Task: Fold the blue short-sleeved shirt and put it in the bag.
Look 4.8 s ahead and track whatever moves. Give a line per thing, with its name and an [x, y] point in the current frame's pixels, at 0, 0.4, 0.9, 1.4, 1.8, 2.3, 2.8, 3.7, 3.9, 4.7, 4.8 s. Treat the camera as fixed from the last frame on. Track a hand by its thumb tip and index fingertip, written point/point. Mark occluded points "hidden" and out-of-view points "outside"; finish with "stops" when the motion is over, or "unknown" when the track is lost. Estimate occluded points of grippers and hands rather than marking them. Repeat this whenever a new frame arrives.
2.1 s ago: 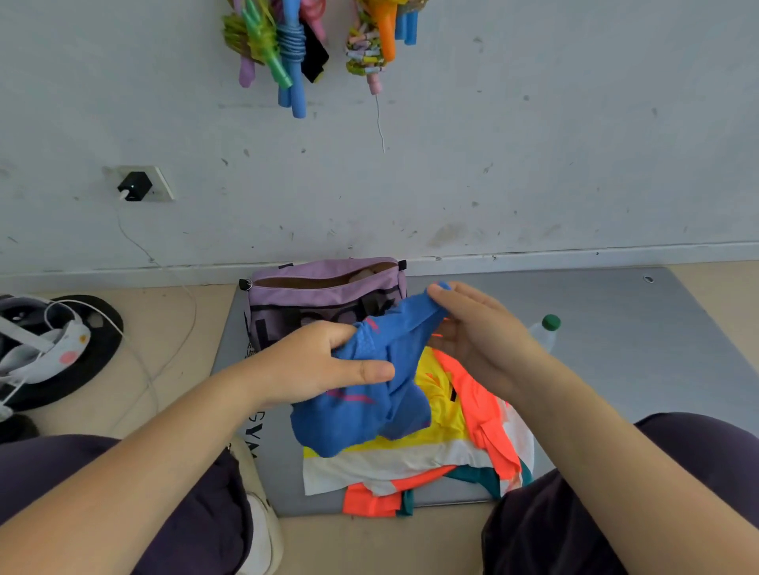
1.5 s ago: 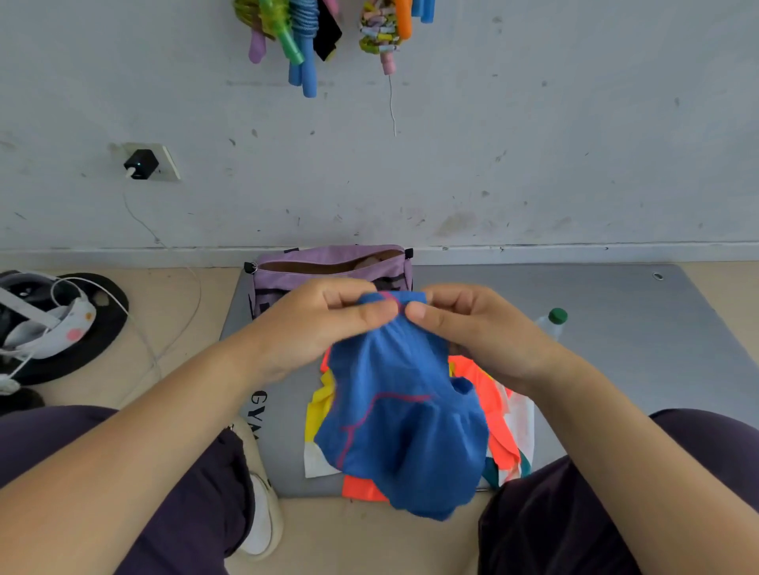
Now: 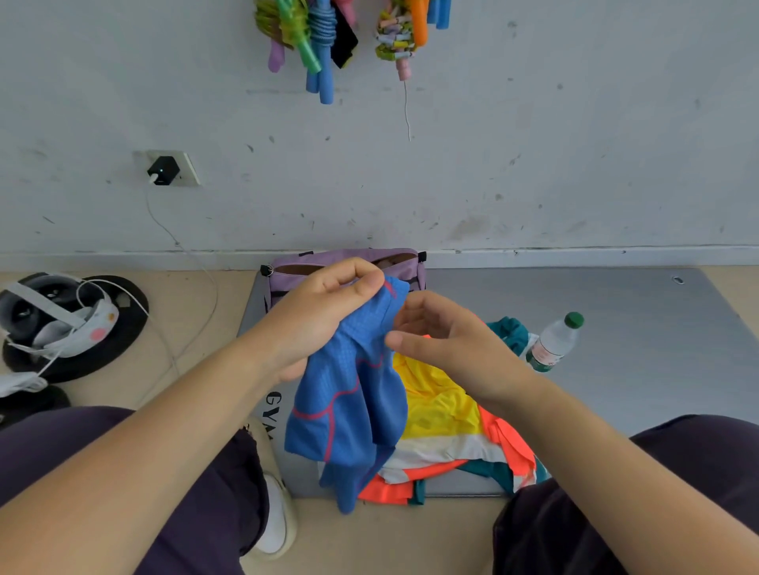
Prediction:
blue short-sleeved shirt: [353, 391] [360, 387] [392, 401] [391, 393] [388, 401] [387, 402] [381, 413] [393, 401] [386, 391] [395, 372] [394, 369]
left hand: [383, 275]/[388, 292] [372, 281]/[375, 291] [404, 333]/[415, 320] [392, 317]/[394, 321] [380, 311]/[381, 319] [375, 307]/[379, 316] [420, 345]/[381, 359] [420, 345]/[398, 341] [423, 342]/[408, 333] [356, 300]/[351, 311] [330, 297]/[344, 290]
right hand: [388, 341]/[387, 320] [399, 344]/[392, 346] [421, 320]/[412, 321] [434, 317]/[430, 316] [423, 323]/[431, 288] [425, 330]/[429, 331] [431, 306]/[428, 308] [423, 323]/[412, 322] [435, 293]/[421, 304] [496, 274]/[514, 302] [514, 266]/[535, 295]

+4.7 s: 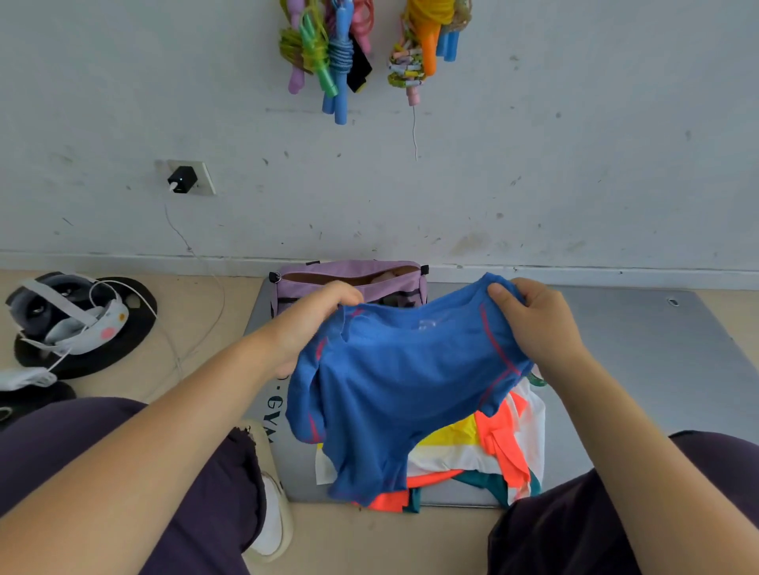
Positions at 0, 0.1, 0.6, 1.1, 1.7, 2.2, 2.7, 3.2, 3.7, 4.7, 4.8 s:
blue short-sleeved shirt: [397, 373] [396, 371] [402, 383] [403, 379] [401, 372] [402, 369] [407, 302] [444, 393] [420, 335] [419, 290] [416, 313]
left hand: [364, 304]/[358, 315] [340, 300]/[353, 295] [372, 341]/[365, 300] [344, 290]/[342, 301] [326, 289]/[313, 305] [316, 252]/[322, 265] [225, 18]/[235, 49] [260, 66]/[186, 153] [307, 62]/[286, 126] [322, 147]/[318, 196] [324, 98]/[321, 162]
right hand: [493, 286]/[509, 313] [510, 279]/[529, 307] [506, 282]/[520, 310] [504, 283]/[513, 309] [521, 275]/[514, 296] [524, 273]/[513, 275] [634, 51]/[617, 85] [705, 163]/[750, 205] [581, 133]/[557, 188] [534, 138]/[501, 165] [539, 104]/[510, 134]

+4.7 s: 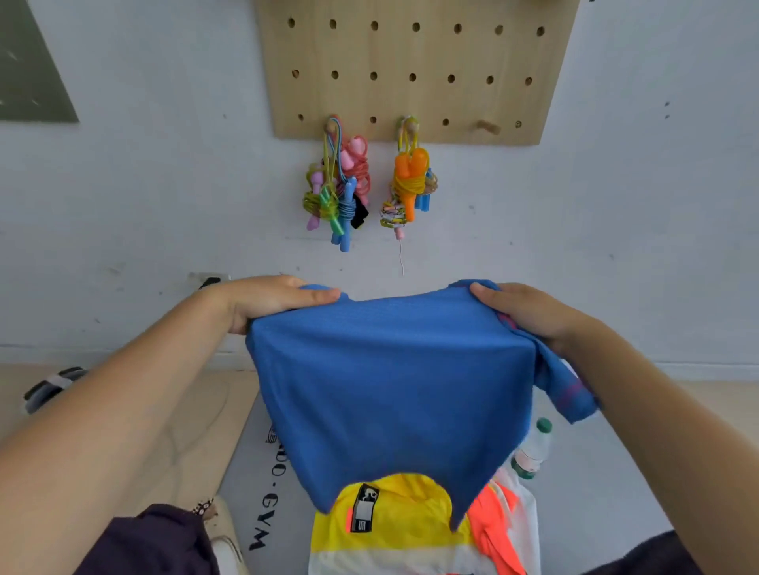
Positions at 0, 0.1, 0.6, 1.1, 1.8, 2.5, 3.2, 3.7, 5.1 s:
blue short-sleeved shirt: [403, 385] [401, 402] [388, 566] [383, 532] [385, 540] [385, 507] [380, 497] [385, 525] [385, 480]
left hand: [342, 298]/[333, 318] [345, 275]/[336, 297] [350, 481]/[330, 484] [340, 450]/[334, 434] [315, 513]/[312, 521] [302, 470]/[298, 459] [305, 460]/[306, 462] [310, 475]/[307, 483] [343, 427]/[326, 430]
right hand: [472, 286]/[454, 300] [471, 268]/[457, 282] [437, 473]/[447, 476] [441, 437]/[441, 426] [445, 509]/[450, 520] [464, 463]/[466, 458] [452, 447]/[451, 451] [458, 462]/[459, 466] [448, 417]/[452, 423]

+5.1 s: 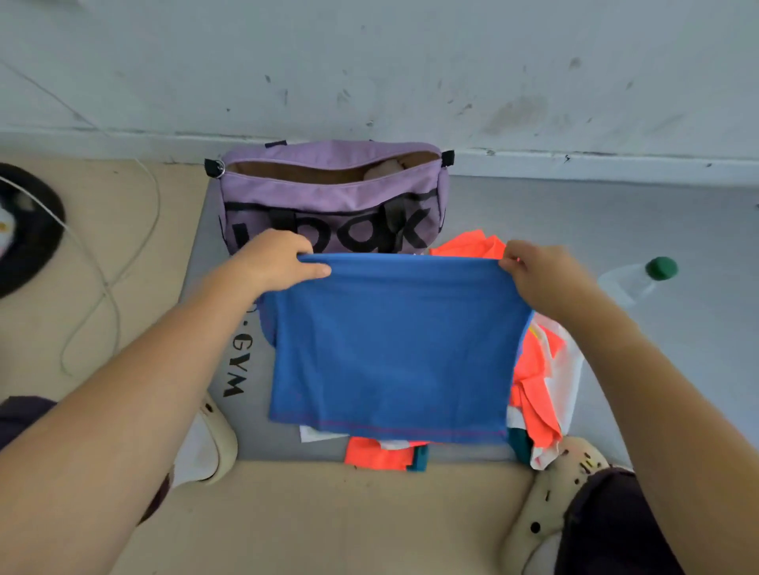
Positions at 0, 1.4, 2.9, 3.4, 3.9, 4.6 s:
blue short-sleeved shirt: [397, 346] [408, 388] [403, 374] [403, 371] [395, 371] [394, 367]
left hand: [330, 268]/[303, 273] [371, 341]/[364, 319] [334, 307]/[329, 307] [450, 399]/[446, 353] [453, 405]/[445, 350] [464, 394]/[461, 346]
right hand: [508, 258]/[511, 267] [462, 345]/[470, 335] [471, 308]/[478, 313] [527, 344]/[538, 336] [485, 419]/[499, 414] [510, 341]/[520, 333]

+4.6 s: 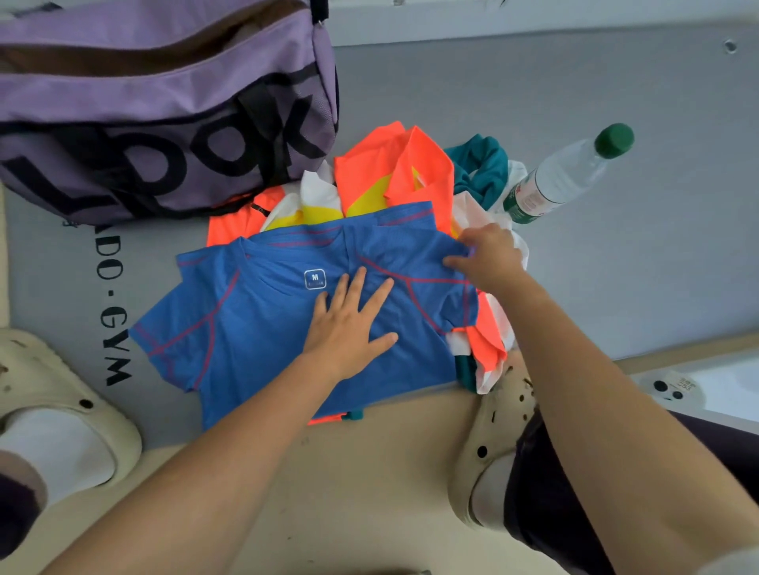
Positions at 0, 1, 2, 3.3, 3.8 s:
blue short-sleeved shirt: [314, 311] [318, 315] [300, 317] hidden hidden
left hand: [394, 330]/[386, 275] [358, 393]/[347, 365] [222, 427]/[218, 434] unknown
right hand: [445, 259]/[458, 246] [440, 373]/[449, 371] [312, 364]/[340, 369] unknown

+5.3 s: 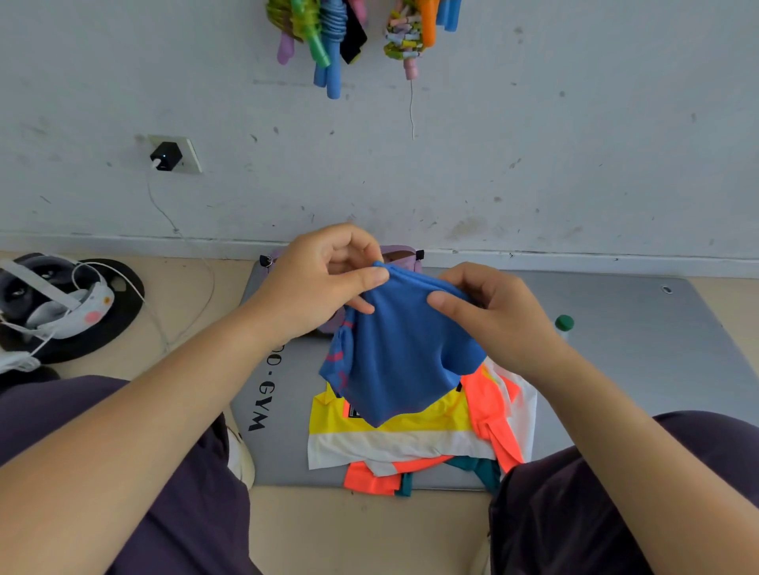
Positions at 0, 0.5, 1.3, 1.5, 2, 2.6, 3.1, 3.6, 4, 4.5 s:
blue short-sleeved shirt: [401, 346] [396, 356] [395, 322] [394, 323] [400, 321] [386, 339] [396, 355] [395, 379] [392, 401] [390, 402]
left hand: [379, 273]/[377, 269] [394, 283]/[394, 285] [347, 283]/[359, 271] [343, 271]/[343, 273] [335, 241]/[336, 240] [350, 263]/[349, 266] [366, 396]/[359, 394] [358, 431]/[354, 436] [349, 416]/[335, 436] [344, 382]/[336, 385]
right hand: [432, 297]/[437, 301] [423, 308]/[423, 290] [473, 290]/[474, 294] [468, 289]/[470, 292] [516, 248]/[524, 252] [457, 276]/[463, 283] [441, 402]/[440, 401] [432, 443]/[433, 448] [425, 438]/[444, 446] [378, 417]/[388, 393]

